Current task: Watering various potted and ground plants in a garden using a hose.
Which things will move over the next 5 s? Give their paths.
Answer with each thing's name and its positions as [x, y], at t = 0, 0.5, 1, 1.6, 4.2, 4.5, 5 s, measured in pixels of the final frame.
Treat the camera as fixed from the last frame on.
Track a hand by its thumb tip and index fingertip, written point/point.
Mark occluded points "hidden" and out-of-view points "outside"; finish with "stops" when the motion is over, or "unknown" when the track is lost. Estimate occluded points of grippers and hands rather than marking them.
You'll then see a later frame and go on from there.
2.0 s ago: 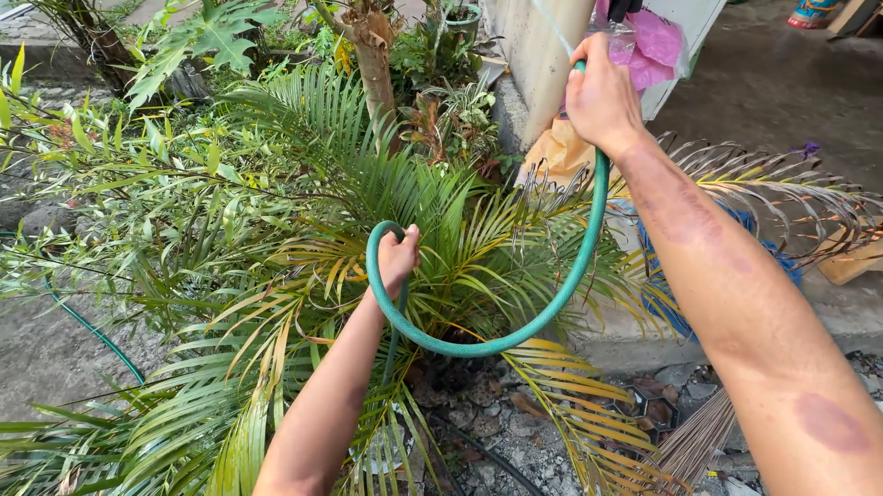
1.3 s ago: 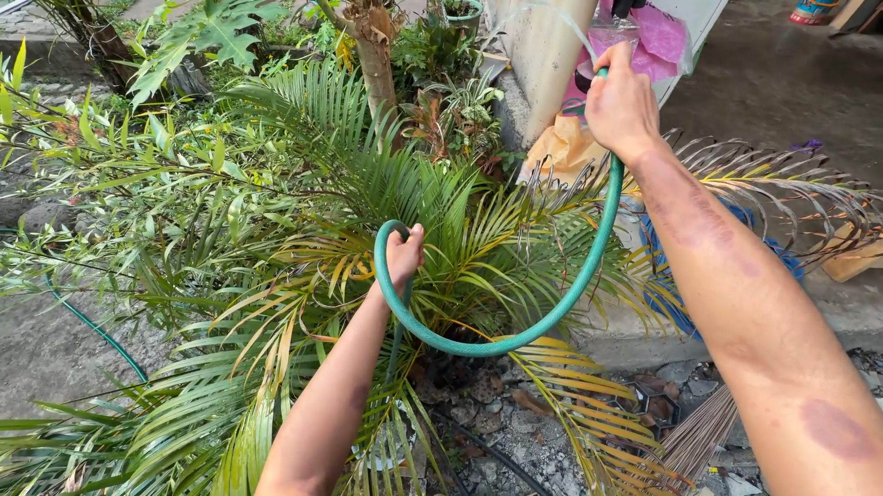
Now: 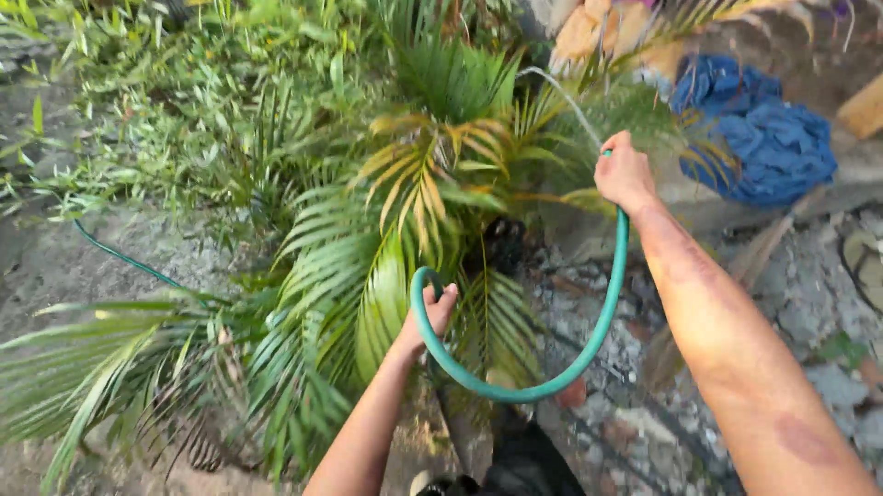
green garden hose: [531, 394] outside outside outside outside outside outside
left hand: [455, 288]/[449, 308] [421, 427]/[416, 435] outside outside outside outside outside
right hand: [605, 159]/[610, 148] [552, 278]/[554, 270] [528, 314]/[529, 304] [427, 278]/[432, 268] outside outside outside

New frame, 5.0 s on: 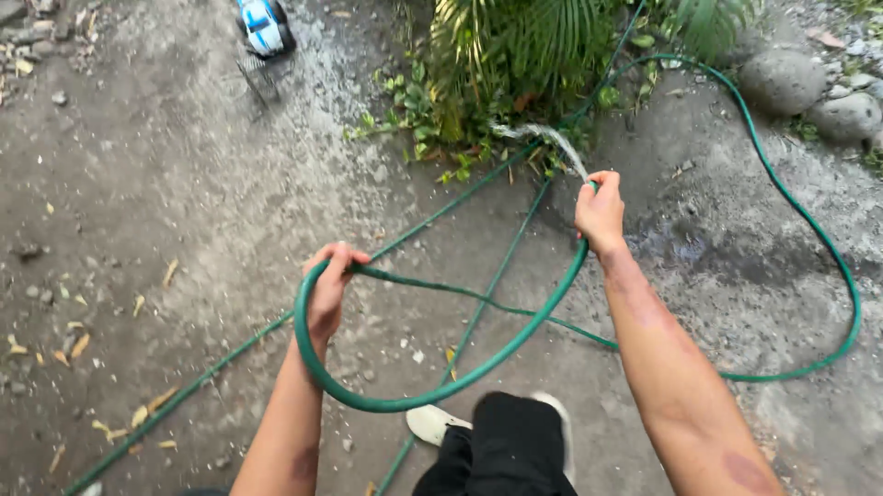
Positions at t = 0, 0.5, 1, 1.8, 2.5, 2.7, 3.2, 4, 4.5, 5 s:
green garden hose: [414, 402] [342, 263] [291, 189] [177, 117] [179, 109] [184, 130] [179, 193] [101, 156] [69, 114] [77, 107]
left hand: [342, 247]/[360, 258] [256, 140]/[271, 153] [263, 65]/[279, 75] [209, 21]/[226, 35] [234, 2]/[245, 20] [237, 16]/[243, 41] [229, 54]/[232, 78] [180, 40]/[176, 58] outside/[131, 15] outside
right hand: [586, 184]/[592, 179] [527, 58]/[534, 57] [476, 22]/[482, 21] outside outside [358, 9]/[367, 11] [343, 108]/[351, 110] [260, 127]/[269, 129] [202, 46]/[211, 46] [180, 12]/[191, 14]

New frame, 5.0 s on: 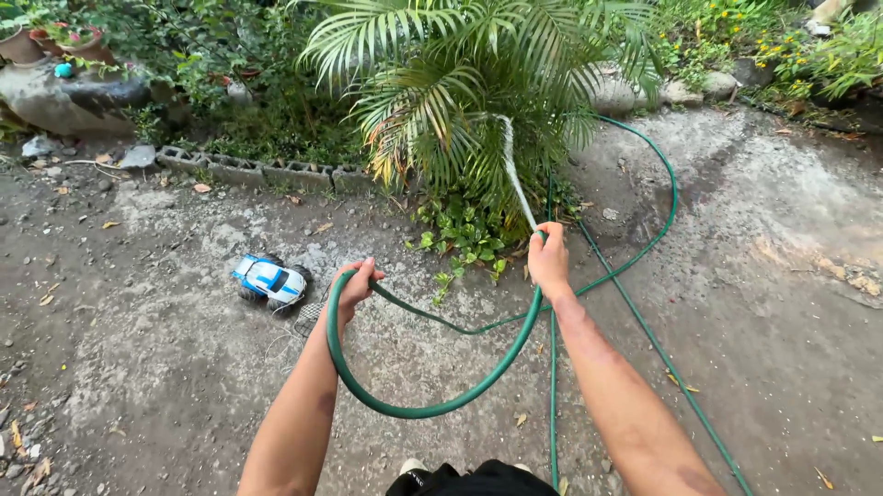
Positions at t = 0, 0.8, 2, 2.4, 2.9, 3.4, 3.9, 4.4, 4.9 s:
green garden hose: [430, 411] [429, 401] [453, 414] [493, 431] [524, 450] [461, 436] [356, 415] [264, 342] [187, 290]
left hand: [372, 260]/[380, 275] [375, 241]/[382, 252] [389, 281]/[397, 297] [400, 322]/[408, 334] [402, 364]/[412, 373] [354, 361]/[366, 372] [249, 317]/[263, 325] [169, 229]/[182, 241] [116, 176]/[126, 185]
right hand: [536, 234]/[540, 231] [536, 232]/[541, 228] [573, 215]/[579, 210] [591, 208]/[596, 201] [579, 214]/[582, 209] [556, 200]/[561, 192] [488, 217]/[493, 212] [361, 198]/[368, 197] [313, 182]/[318, 181]

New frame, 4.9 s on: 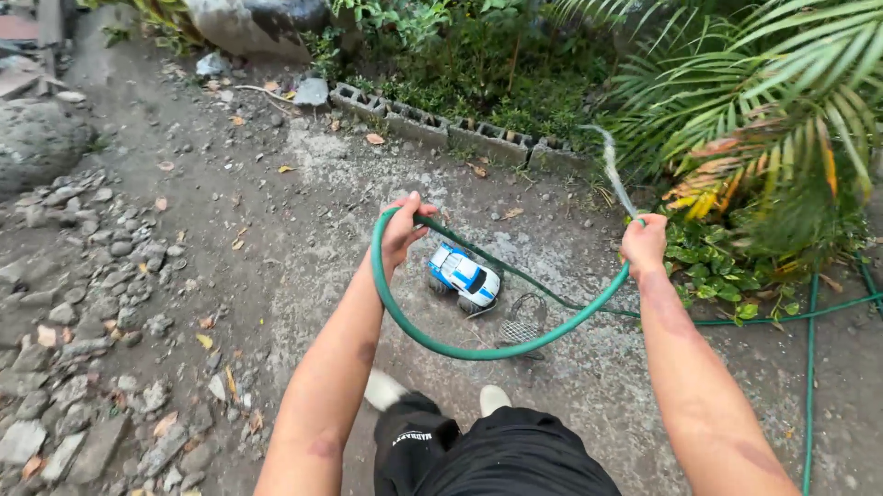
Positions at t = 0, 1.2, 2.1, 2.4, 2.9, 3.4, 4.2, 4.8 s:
green garden hose: [483, 354] [346, 204] [377, 156] [379, 160] [366, 161] [366, 157] [340, 157] [314, 131]
left hand: [415, 194]/[423, 205] [328, 87]/[335, 101] [368, 42]/[368, 65] [371, 53]/[361, 70] [366, 59]/[356, 76] [354, 53]/[349, 73] [321, 68]/[320, 85] [292, 65]/[294, 82]
right hand: [636, 220]/[641, 218] [527, 136]/[535, 138] [565, 89]/[570, 95] [561, 101]/[567, 106] [522, 86]/[528, 89] [503, 65]/[507, 67] [435, 27]/[440, 30] outside

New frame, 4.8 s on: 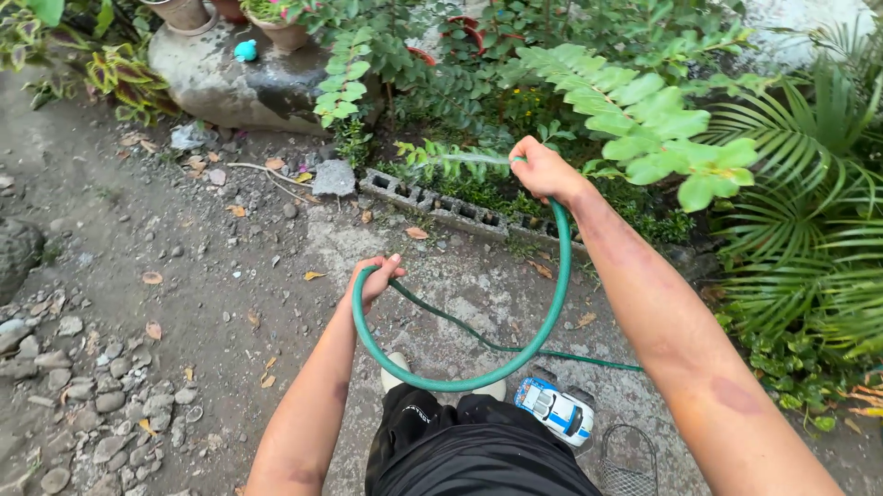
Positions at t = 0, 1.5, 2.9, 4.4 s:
green garden hose: [469, 384] [477, 366] [492, 389] [513, 383]
left hand: [397, 256]/[398, 274] [409, 249]/[412, 266] [428, 261]/[424, 279] [453, 257]/[445, 273]
right hand: [513, 164]/[514, 161] [514, 116]/[516, 107] [546, 170]/[544, 163] [614, 166]/[614, 165]

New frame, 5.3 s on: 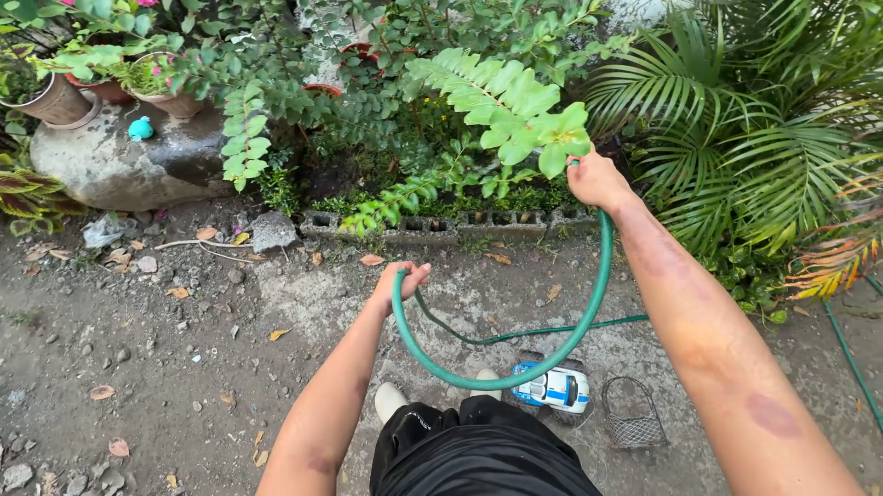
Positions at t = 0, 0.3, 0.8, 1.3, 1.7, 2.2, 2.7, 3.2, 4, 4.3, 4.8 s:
green garden hose: [508, 382] [513, 386] [520, 391] [555, 396] [562, 391] [526, 402] [492, 402] [489, 386] [514, 383] [527, 388] [564, 374]
left hand: [429, 267]/[423, 284] [436, 265]/[428, 281] [444, 266]/[435, 282] [468, 271]/[456, 282] [475, 270]/[460, 281] [454, 272]/[445, 285] [427, 276]/[423, 290] [421, 277]/[416, 291] [430, 279]/[423, 295] [438, 277]/[433, 292] [455, 277]/[445, 291]
right hand: [573, 170]/[573, 169] [588, 176]/[589, 171] [604, 188]/[604, 183] [664, 209]/[666, 202] [698, 212]/[710, 200] [599, 207]/[596, 197] [505, 194]/[503, 186] [523, 159]/[531, 160] [572, 155]/[582, 142] [592, 174]/[593, 166] [656, 156]/[652, 152]

